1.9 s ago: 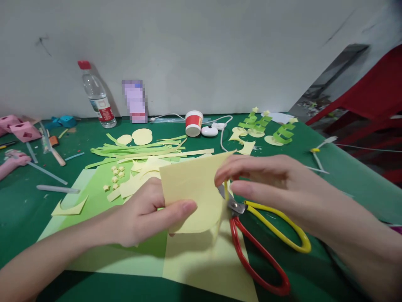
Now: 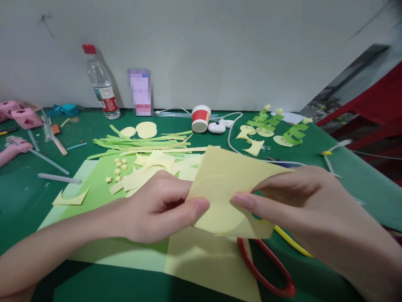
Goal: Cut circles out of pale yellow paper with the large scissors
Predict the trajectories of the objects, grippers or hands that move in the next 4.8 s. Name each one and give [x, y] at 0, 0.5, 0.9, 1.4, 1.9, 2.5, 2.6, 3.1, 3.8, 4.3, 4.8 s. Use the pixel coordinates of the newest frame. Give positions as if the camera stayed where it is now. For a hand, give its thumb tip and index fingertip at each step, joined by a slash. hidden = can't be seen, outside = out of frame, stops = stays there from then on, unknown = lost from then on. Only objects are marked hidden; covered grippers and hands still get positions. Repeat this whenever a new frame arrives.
pale yellow paper piece with curved cutouts: [226, 190] [227, 188] [226, 187] [226, 188] [227, 190] [216, 206] [212, 207] [211, 206] [213, 207] [224, 185] [218, 181]
left hand: [205, 201]/[178, 223] [205, 203]/[180, 224] [204, 201]/[181, 222] [204, 202]/[181, 223] [205, 205]/[181, 224] [212, 212]/[191, 227] [214, 217]/[190, 228] [212, 212]/[178, 219] [217, 213]/[189, 223] [217, 204]/[182, 225] [210, 197]/[183, 220]
right hand: [219, 198]/[239, 222] [223, 200]/[240, 223] [221, 200]/[238, 223] [228, 202]/[257, 230] [221, 206]/[239, 221] [216, 211]/[230, 229] [216, 211]/[232, 231] [219, 207]/[232, 221] [218, 202]/[231, 221] [228, 194]/[244, 210] [222, 191]/[234, 204]

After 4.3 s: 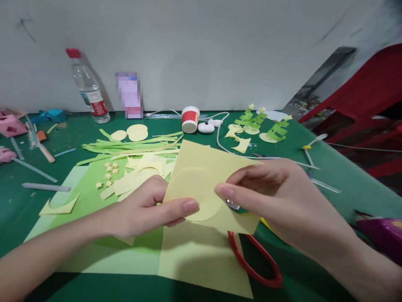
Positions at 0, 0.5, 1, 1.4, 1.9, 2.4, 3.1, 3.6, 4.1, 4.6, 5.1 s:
pale yellow paper piece with curved cutouts: [205, 185] [200, 181] [197, 178] [192, 172] [174, 148] [166, 141] [133, 118] [123, 113] [145, 131] [159, 157] [155, 150]
large scissors with red and yellow handles: [244, 236] [244, 236] [244, 236] [244, 236] [244, 236] [267, 249] hidden hidden hidden hidden hidden
left hand: [198, 204]/[167, 227] [192, 198]/[168, 222] [185, 190]/[158, 215] [183, 187]/[154, 211] [174, 157]/[153, 174] [168, 150]/[146, 167] [139, 132]/[127, 159] [131, 126]/[121, 158] [151, 150]/[137, 181] [166, 171]/[164, 204] [161, 164]/[166, 191]
right hand: [209, 193]/[223, 208] [204, 191]/[215, 203] [204, 203]/[212, 203] [205, 192]/[206, 185] [253, 232]/[243, 200] [254, 247]/[241, 196] [222, 235]/[199, 207] [183, 234]/[167, 207] [184, 223]/[172, 204] [188, 227]/[174, 207] [187, 220]/[173, 203]

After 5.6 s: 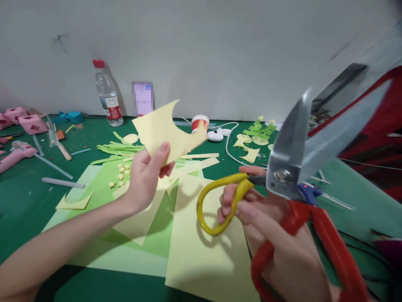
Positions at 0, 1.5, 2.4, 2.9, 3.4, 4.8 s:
pale yellow paper piece with curved cutouts: [162, 134] [209, 186] [189, 161] [153, 118] [150, 117] [197, 172]
large scissors with red and yellow handles: [286, 186] [251, 176] [259, 168] hidden hidden [251, 173]
left hand: [169, 143]/[170, 168] [223, 207]/[233, 220] [193, 171]/[196, 187] [153, 124]/[158, 133] [148, 122]/[156, 129] [199, 179]/[176, 197]
right hand: [235, 199]/[244, 171] [225, 191]/[225, 154] [238, 162]/[227, 157] unknown

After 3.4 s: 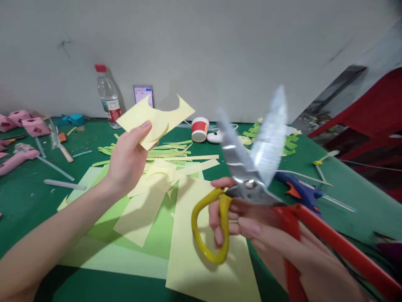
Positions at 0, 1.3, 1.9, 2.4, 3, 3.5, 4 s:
pale yellow paper piece with curved cutouts: [151, 120] [197, 173] [157, 124] [171, 144] [187, 165] [188, 163] [187, 167]
large scissors with red and yellow handles: hidden [250, 174] hidden hidden [230, 209] stops
left hand: [149, 125]/[157, 132] [199, 181]/[177, 198] [169, 132]/[159, 156] [181, 154]/[182, 172] [196, 174]/[196, 194] [196, 175]/[191, 199] [196, 177]/[212, 190]

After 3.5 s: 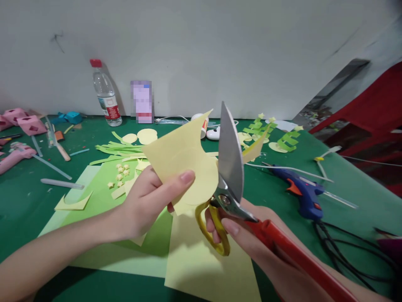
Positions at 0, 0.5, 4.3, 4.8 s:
left hand: [193, 173]/[188, 198] [193, 176]/[210, 189] [192, 178]/[163, 209] [191, 176]/[165, 203]
right hand: [211, 218]/[198, 212] [216, 217]/[203, 219] [221, 227]/[197, 213] unknown

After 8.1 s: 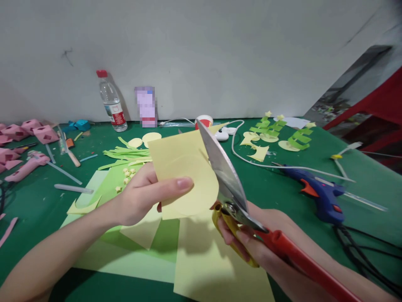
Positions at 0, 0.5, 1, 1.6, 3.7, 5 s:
pale yellow paper piece with curved cutouts: [185, 170] [184, 171] [184, 170] [184, 176] [194, 198] [224, 194]
large scissors with red and yellow handles: hidden [236, 216] [236, 216] [233, 216] [297, 162] [266, 171]
left hand: [192, 180]/[172, 205] [189, 184]/[174, 202] [187, 182]/[161, 200] [189, 188]/[173, 200] [196, 211]/[178, 213] [224, 204]/[207, 222]

